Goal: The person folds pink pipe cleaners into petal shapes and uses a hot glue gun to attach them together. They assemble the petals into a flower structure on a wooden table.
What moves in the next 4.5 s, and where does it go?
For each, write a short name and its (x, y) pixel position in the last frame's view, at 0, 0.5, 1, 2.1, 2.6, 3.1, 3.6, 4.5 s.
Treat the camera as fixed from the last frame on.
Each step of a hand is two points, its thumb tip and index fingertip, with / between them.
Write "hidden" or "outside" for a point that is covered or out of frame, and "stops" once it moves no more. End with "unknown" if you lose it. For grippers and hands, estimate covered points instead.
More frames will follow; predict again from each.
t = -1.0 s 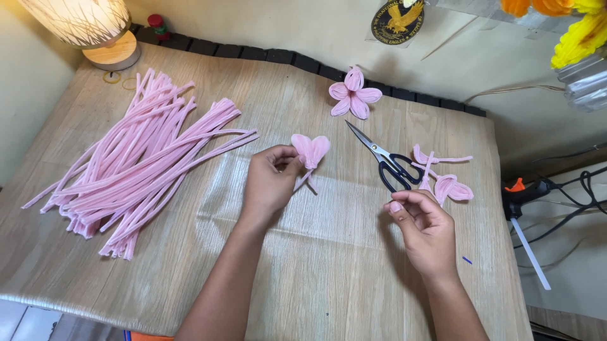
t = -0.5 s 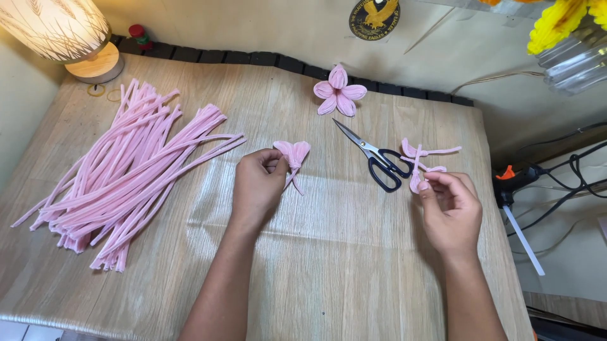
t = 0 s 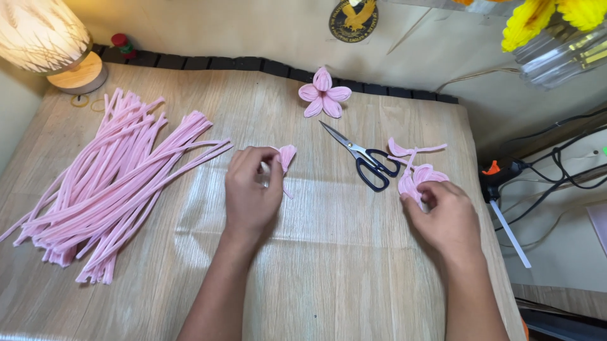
single pink pipe cleaner petal: (409, 186) (396, 206) (383, 221) (362, 203) (355, 191) (352, 188) (360, 195) (366, 199)
black hot glue gun: (497, 176) (497, 176) (497, 176) (554, 195) (494, 195) (485, 226) (447, 242) (437, 245)
left hand: (276, 159)/(280, 160) (365, 225)/(366, 222) (376, 236)/(382, 231) (364, 219)/(364, 219) (355, 204)/(360, 211) (352, 204)/(352, 200) (359, 212)/(361, 211) (364, 218)/(367, 217)
right hand: (407, 199)/(418, 190) (406, 225)/(388, 201) (384, 231)/(380, 231) (526, 205)/(520, 202) (491, 208)/(491, 201) (464, 240)/(462, 208) (422, 249)/(429, 230) (413, 249)/(431, 236)

